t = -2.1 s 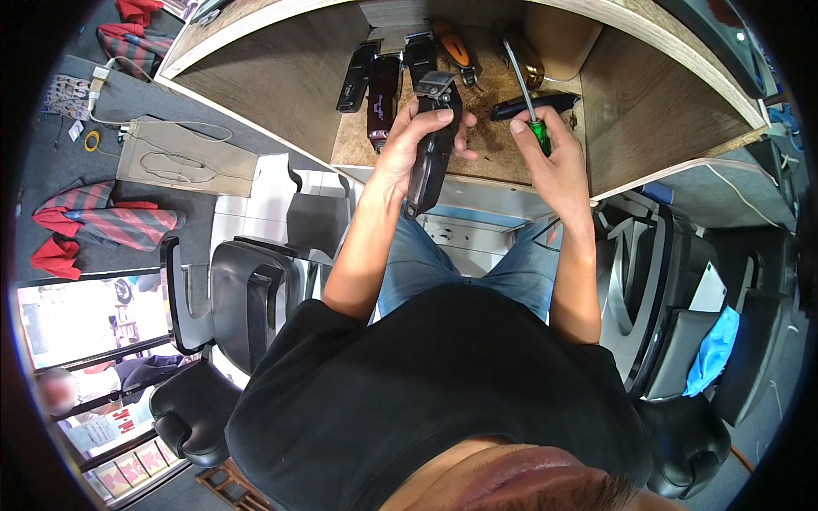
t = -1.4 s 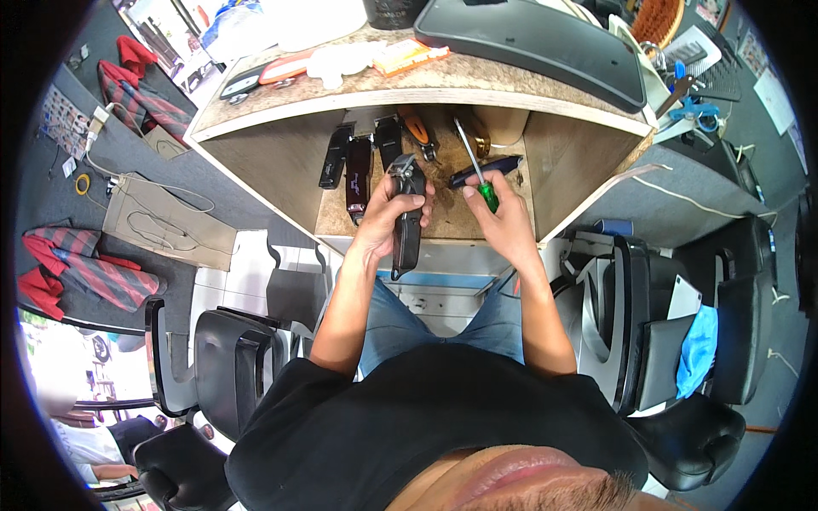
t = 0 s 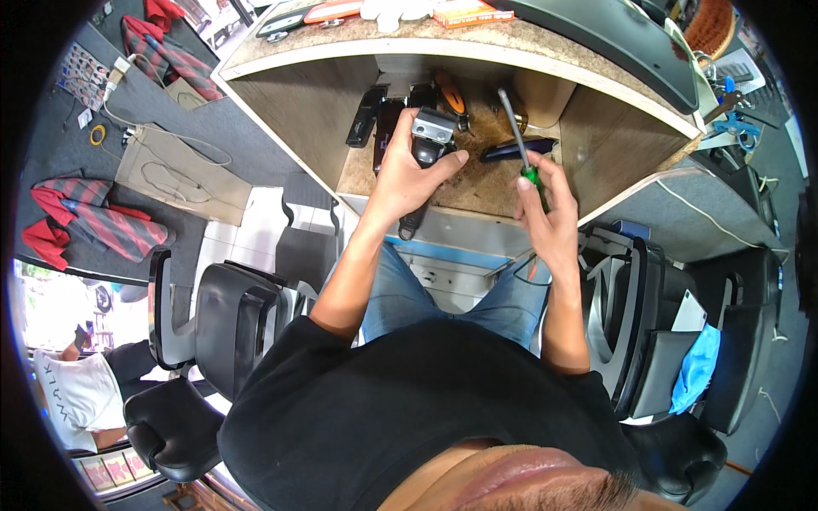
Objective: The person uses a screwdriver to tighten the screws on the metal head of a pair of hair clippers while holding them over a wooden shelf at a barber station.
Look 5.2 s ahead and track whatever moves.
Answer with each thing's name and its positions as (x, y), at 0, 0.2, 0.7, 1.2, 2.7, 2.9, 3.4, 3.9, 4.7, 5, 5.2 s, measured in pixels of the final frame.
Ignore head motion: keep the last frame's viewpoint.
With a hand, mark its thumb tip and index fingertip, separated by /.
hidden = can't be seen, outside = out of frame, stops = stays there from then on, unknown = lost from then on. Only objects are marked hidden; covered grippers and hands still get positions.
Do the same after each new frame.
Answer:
maroon and black hair clipper: (423, 166) (439, 151) (450, 156) (452, 159) (423, 153) (420, 172) (429, 184) (429, 190) (400, 188) (416, 186) (431, 186)
green-handled screwdriver: (524, 156) (520, 196) (520, 211) (520, 214) (514, 174) (489, 164) (481, 165) (480, 173) stops
left hand: (463, 156)/(443, 129) (459, 160)/(443, 124) (453, 169)/(458, 140) (453, 172)/(458, 146) (453, 155)/(440, 125) (458, 165)/(446, 135) (463, 161)/(456, 146) (462, 169)/(460, 157) (380, 139)/(429, 154) (379, 124)/(451, 134) (394, 118)/(461, 121)
right hand: (520, 185)/(529, 158) (524, 225)/(527, 193) (527, 240)/(527, 209) (530, 244)/(526, 214) (523, 203)/(527, 181) (507, 186)/(501, 163) (499, 185)/(490, 160) (507, 198)/(501, 179) (504, 191)/(507, 175) stops

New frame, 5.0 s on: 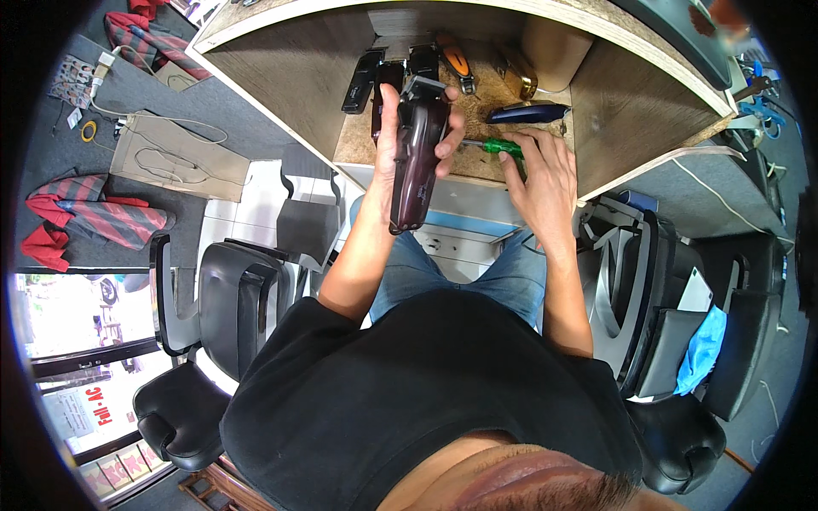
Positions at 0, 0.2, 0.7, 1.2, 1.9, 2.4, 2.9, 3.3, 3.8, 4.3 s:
maroon and black hair clipper: (417, 153) (433, 153) (423, 156) (445, 160) (392, 170) (427, 169) (445, 160) (412, 145) (413, 127) (416, 129)
green-handled screwdriver: (482, 143) (482, 143) (482, 143) (482, 143) (482, 143) (482, 143) (482, 143) (501, 130) (511, 180) (505, 179)
left hand: (375, 89)/(454, 96) (391, 82)/(464, 84) (387, 92)/(454, 100) (422, 97)/(475, 108) (354, 108)/(410, 113) (403, 118)/(452, 129) (451, 151)/(447, 109) (441, 129)/(404, 101) (443, 135)/(422, 100) (439, 136)/(425, 101)
right hand: (510, 158)/(516, 142) (510, 158)/(516, 142) (508, 158)/(515, 142) (509, 158)/(515, 141) (509, 157)/(515, 140) (509, 157)/(515, 139) (508, 158)/(516, 141) (523, 150)/(533, 137) (529, 209)/(540, 192) (520, 209)/(534, 190)

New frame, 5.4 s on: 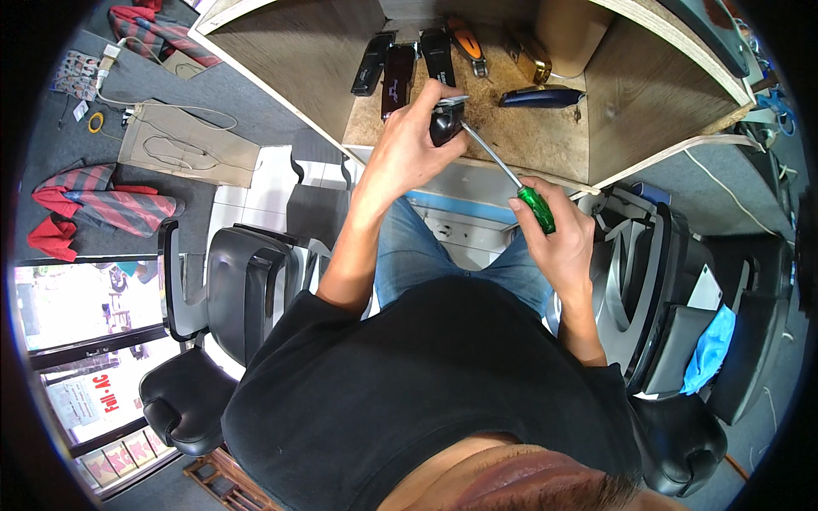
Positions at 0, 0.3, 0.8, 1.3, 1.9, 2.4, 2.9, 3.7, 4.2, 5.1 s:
maroon and black hair clipper: (444, 124) (447, 129) (447, 129) (452, 131) (432, 144) (446, 125) (448, 126) (461, 136) (433, 159) (450, 166)
green-handled screwdriver: (514, 180) (514, 194) (511, 190) (514, 201) (511, 199) (510, 191) (511, 192) (519, 200) (535, 191) (514, 197)
left hand: (462, 139)/(456, 98) (462, 146)/(461, 105) (468, 146)/(465, 106) (471, 145)/(466, 104) (466, 136)/(452, 93) (479, 139)/(462, 100) (478, 138)/(463, 96) (470, 148)/(470, 108) (412, 90)/(455, 133) (426, 98)/(473, 107)
right hand: (515, 201)/(527, 182) (532, 197)/(508, 202) (513, 209)/(520, 190) (541, 199)/(503, 211) (522, 219)/(506, 206) (511, 215)/(513, 189) (512, 214)/(516, 188) (536, 207)/(514, 197) (523, 228)/(515, 212) (482, 228)/(503, 212)

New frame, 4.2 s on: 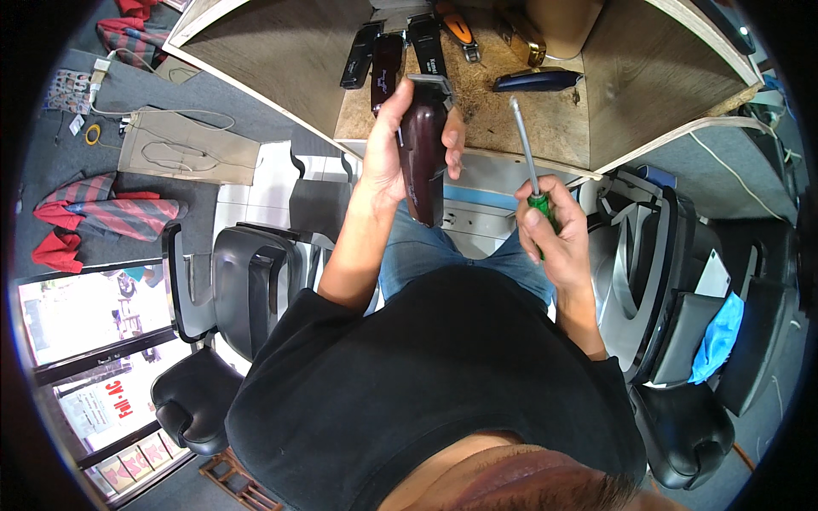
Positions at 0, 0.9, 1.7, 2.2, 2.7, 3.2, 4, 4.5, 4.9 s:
maroon and black hair clipper: (424, 149) (444, 154) (421, 160) (420, 163) (427, 166) (437, 183) (428, 159) stops
green-handled screwdriver: (533, 178) (512, 184) (518, 186) (521, 188) (522, 210) (510, 227) (519, 192) (522, 190) (528, 181)
left hand: (398, 80)/(446, 121) (415, 87)/(465, 93) (439, 133)/(461, 130) (447, 137)/(464, 136) (470, 185)/(458, 169) (473, 212)/(463, 173) (464, 114)/(485, 135) stops
right hand: (521, 216)/(513, 200) (480, 217)/(502, 200) (523, 210)/(524, 183) (527, 210)/(527, 184) (529, 227)/(525, 201) (518, 244)/(506, 213) (523, 218)/(523, 188) (532, 216)/(527, 185) (546, 210)/(537, 183)

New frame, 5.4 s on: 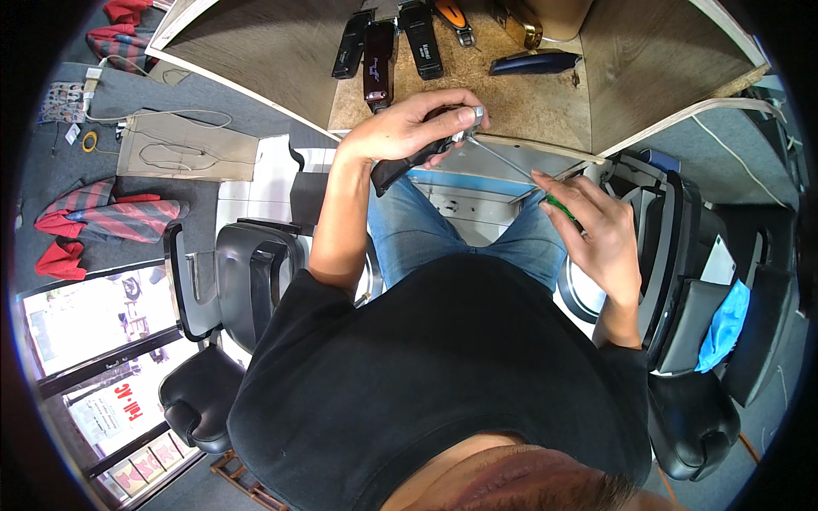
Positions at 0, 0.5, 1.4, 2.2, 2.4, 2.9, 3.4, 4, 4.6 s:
maroon and black hair clipper: (423, 151) (442, 139) (487, 141) (507, 150) (505, 149) (503, 146) (488, 148) (500, 190) (494, 196)
green-handled screwdriver: (532, 180) (529, 189) (539, 183) (550, 185) (550, 182) (549, 176) (501, 195) (543, 190) (529, 183)
left hand: (474, 118)/(483, 127) (494, 149)/(481, 138) (458, 101)/(475, 80) (491, 123)/(482, 83) (489, 120)/(480, 81) (484, 112)/(476, 76) (492, 121)/(485, 84) (443, 103)/(522, 124) (421, 105)/(500, 126)
right hand: (549, 213)/(538, 178) (540, 216)/(533, 182) (485, 209)/(519, 200) (513, 207)/(533, 206) (514, 203)/(533, 202) (512, 199)/(533, 197) (485, 205)/(506, 203) (514, 250)/(511, 198) (517, 228)/(481, 185)

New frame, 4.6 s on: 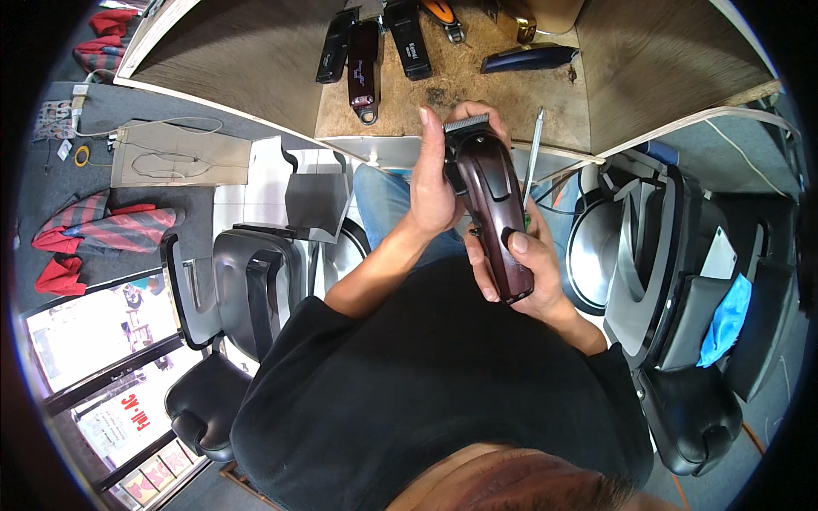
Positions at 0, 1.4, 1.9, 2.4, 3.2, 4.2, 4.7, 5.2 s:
maroon and black hair clipper: (491, 204) (508, 205) (506, 203) (498, 207) (497, 204) (470, 184) (431, 183) (429, 179)
green-handled screwdriver: (528, 189) (553, 193) (553, 192) (548, 197) (545, 196) (490, 202) (539, 190) (535, 192)
left hand: (411, 110)/(496, 128) (455, 210)/(504, 112) (453, 197)/(503, 113) (490, 195)/(508, 111) (502, 193)/(503, 109) (459, 124)/(477, 111) (427, 146)/(467, 134) (467, 190)/(468, 155)
right hand: (515, 239)/(477, 191) (520, 245)/(507, 185) (517, 241)/(507, 182) (501, 248)/(506, 181) (499, 247)/(504, 179) (489, 214)/(508, 167) (545, 202)/(544, 186) (547, 208)/(543, 190)

